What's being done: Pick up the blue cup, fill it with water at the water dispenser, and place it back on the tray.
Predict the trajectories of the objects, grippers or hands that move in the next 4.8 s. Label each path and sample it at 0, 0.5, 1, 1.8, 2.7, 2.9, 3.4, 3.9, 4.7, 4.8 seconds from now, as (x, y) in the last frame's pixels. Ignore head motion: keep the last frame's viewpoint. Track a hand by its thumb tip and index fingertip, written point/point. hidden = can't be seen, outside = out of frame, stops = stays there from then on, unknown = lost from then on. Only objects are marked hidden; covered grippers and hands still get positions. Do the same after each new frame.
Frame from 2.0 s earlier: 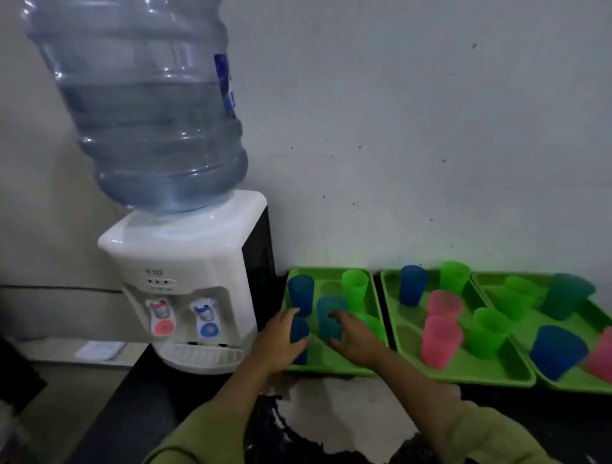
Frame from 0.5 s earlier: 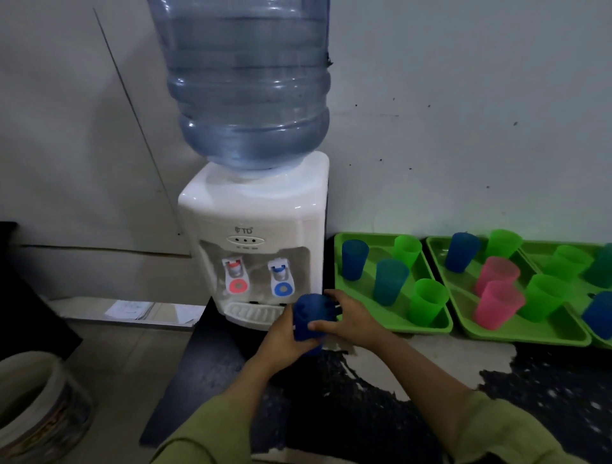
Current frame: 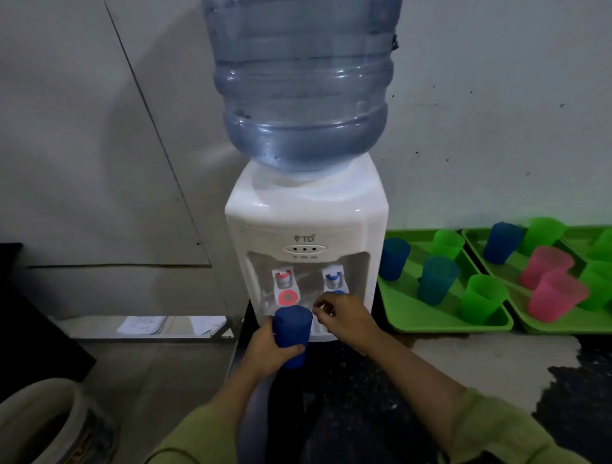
dark blue plastic cup: (293, 334) (287, 314) (287, 314) (288, 309) (289, 310) (289, 311) (290, 309) (290, 310) stops
left hand: (302, 348)/(284, 321) (297, 330)/(281, 302) (293, 329)/(283, 296) (294, 329)/(280, 293) (293, 328)/(281, 294) stops
right hand: (314, 308)/(315, 308) (297, 287)/(301, 287) (296, 294)/(300, 304) (331, 291)/(342, 310) (360, 278)/(376, 281) (360, 278)/(375, 282) (348, 296)/(371, 296) (292, 265)/(291, 287) (296, 294)/(303, 306) (303, 302)/(310, 313)

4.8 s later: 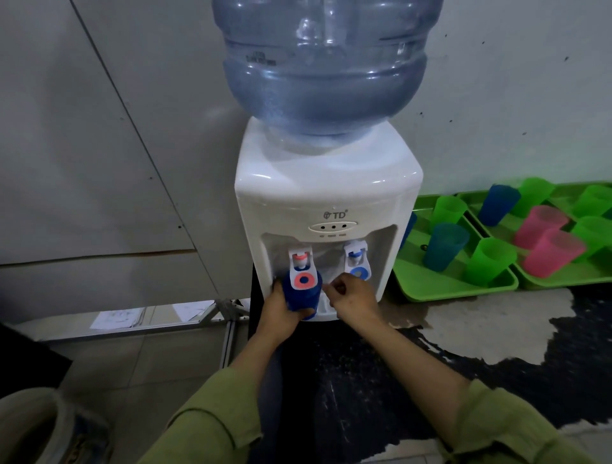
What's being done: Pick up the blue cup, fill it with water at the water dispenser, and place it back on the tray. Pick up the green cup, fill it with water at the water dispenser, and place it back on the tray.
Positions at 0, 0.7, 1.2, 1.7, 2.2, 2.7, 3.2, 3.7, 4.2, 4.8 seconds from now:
dark blue plastic cup: (302, 296) (380, 331) (462, 296) (443, 263) (436, 269) stops
green plastic cup: (490, 261) (490, 261) (490, 261) (490, 261) (490, 261) (490, 261) (490, 261) (471, 239) (385, 303) (354, 306)
left hand: (313, 311)/(293, 280) (394, 353)/(366, 317) (472, 320)/(449, 284) (423, 302)/(403, 284) (420, 303)/(403, 282) (424, 304)/(408, 281) (423, 309)/(406, 291) (407, 307)/(399, 290) (402, 329)/(380, 291) (371, 307)/(348, 288)
right hand: (324, 283)/(331, 294) (407, 350)/(405, 307) (460, 306)/(456, 268) (435, 272)/(445, 245) (430, 280)/(440, 256) (498, 254)/(505, 233) (490, 264)/(498, 238) (467, 247)/(488, 210) (379, 313)/(396, 272) (370, 268)/(370, 268)

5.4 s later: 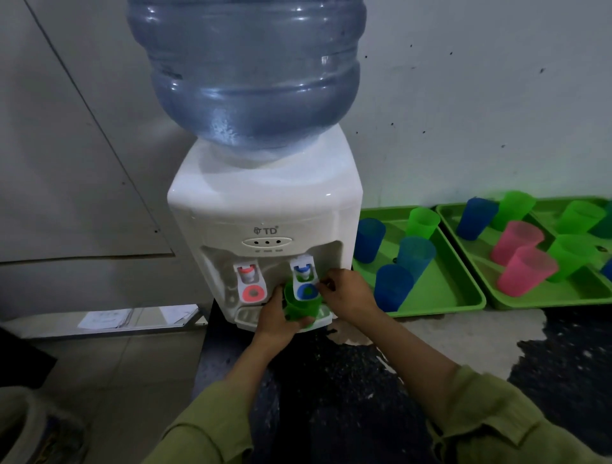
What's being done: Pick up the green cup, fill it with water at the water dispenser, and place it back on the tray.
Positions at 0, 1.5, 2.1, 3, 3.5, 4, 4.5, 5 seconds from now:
green plastic cup: (302, 302) (304, 303) (303, 303) (303, 302) (304, 302) (304, 302) (305, 309) (336, 331)
left hand: (313, 320)/(296, 288) (315, 318)/(295, 282) (315, 319)/(295, 283) (314, 321)/(294, 286) (315, 322)/(295, 287) (314, 319)/(294, 287) (318, 323)/(297, 296) (352, 351)/(322, 325)
right hand: (318, 283)/(327, 293) (332, 253)/(351, 238) (331, 253)/(351, 237) (316, 260)/(335, 278) (311, 271)/(324, 288) (311, 280)/(327, 290) (342, 292)/(347, 303) (413, 319)/(418, 327)

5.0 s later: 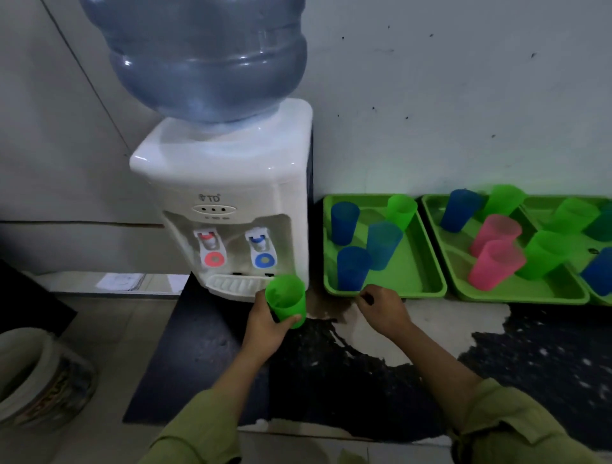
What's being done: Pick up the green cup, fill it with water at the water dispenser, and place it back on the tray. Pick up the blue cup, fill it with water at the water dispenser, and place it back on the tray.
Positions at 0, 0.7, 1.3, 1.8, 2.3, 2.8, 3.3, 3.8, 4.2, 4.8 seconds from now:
green plastic cup: (287, 300) (410, 266) (415, 266) stops
teal-blue plastic cup: (382, 245) (382, 245) (382, 245) (382, 245) (383, 242) (389, 213) (329, 261) (225, 316) (214, 284) (214, 272)
left hand: (298, 319)/(275, 294) (426, 283)/(403, 257) (428, 282)/(404, 261) (430, 253)/(404, 235) (397, 248)/(368, 225) (405, 218)/(374, 195) (345, 271)/(323, 235) (238, 311)/(225, 283) (224, 279)/(209, 257) (219, 279)/(209, 248)
right hand: (360, 297)/(365, 305) (442, 291)/(446, 266) (444, 286)/(447, 263) (430, 298)/(445, 267) (430, 303)/(445, 268) (431, 299)/(443, 269) (376, 320)/(395, 311) (284, 308)/(290, 303) (249, 302)/(261, 287) (203, 289)/(231, 260)

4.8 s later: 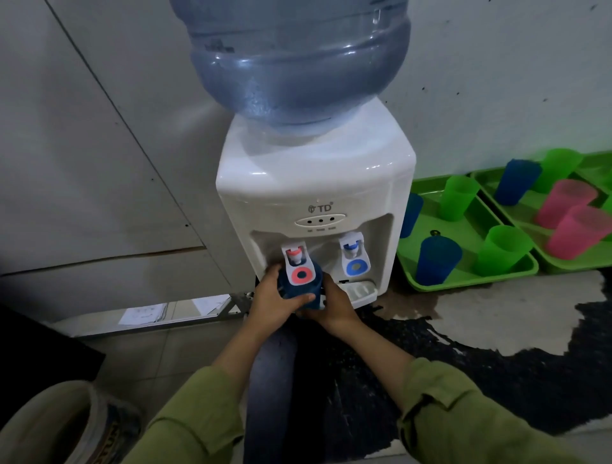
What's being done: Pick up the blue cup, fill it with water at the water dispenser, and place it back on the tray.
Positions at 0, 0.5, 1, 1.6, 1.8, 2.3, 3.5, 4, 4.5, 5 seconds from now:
left hand: (315, 296)/(296, 264) (291, 272)/(290, 274) (284, 272)/(289, 282) (277, 260)/(285, 276) (279, 260)/(287, 276) (280, 260)/(286, 276) (279, 260)/(289, 276) (280, 260)/(288, 277) (281, 267)/(285, 280) (283, 266)/(282, 274)

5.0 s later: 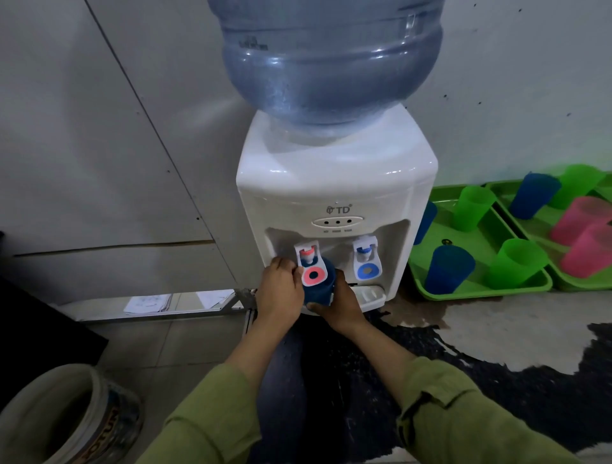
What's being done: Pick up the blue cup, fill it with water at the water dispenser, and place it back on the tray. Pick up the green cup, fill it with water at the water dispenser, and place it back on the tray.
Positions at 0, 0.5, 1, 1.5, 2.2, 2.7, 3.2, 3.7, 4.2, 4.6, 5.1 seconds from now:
teal-blue plastic cup: (319, 286) (323, 292) (373, 305) (469, 256) (445, 227) (438, 238) (446, 242) (449, 249) stops
green plastic cup: (472, 208) (472, 208) (472, 208) (472, 208) (472, 208) (472, 208) (472, 208) (472, 208) (474, 207) (487, 173) (455, 239)
left hand: (295, 265)/(293, 273) (292, 283)/(290, 281) (333, 320)/(331, 319) (431, 301)/(427, 292) (430, 287)/(415, 265) (428, 286)/(417, 263) (438, 246)/(429, 236) (452, 213)/(443, 209) (455, 217)/(446, 214) (492, 200)/(465, 167) (481, 258)/(446, 217)
right hand: (306, 305)/(325, 270) (310, 314)/(330, 287) (364, 335)/(389, 301) (475, 273)/(506, 247) (463, 233)/(471, 207) (457, 239)/(463, 210) (473, 244)/(473, 215) (481, 202)/(495, 185) (495, 198)/(485, 190) (517, 155)/(498, 151) (465, 215)/(457, 219)

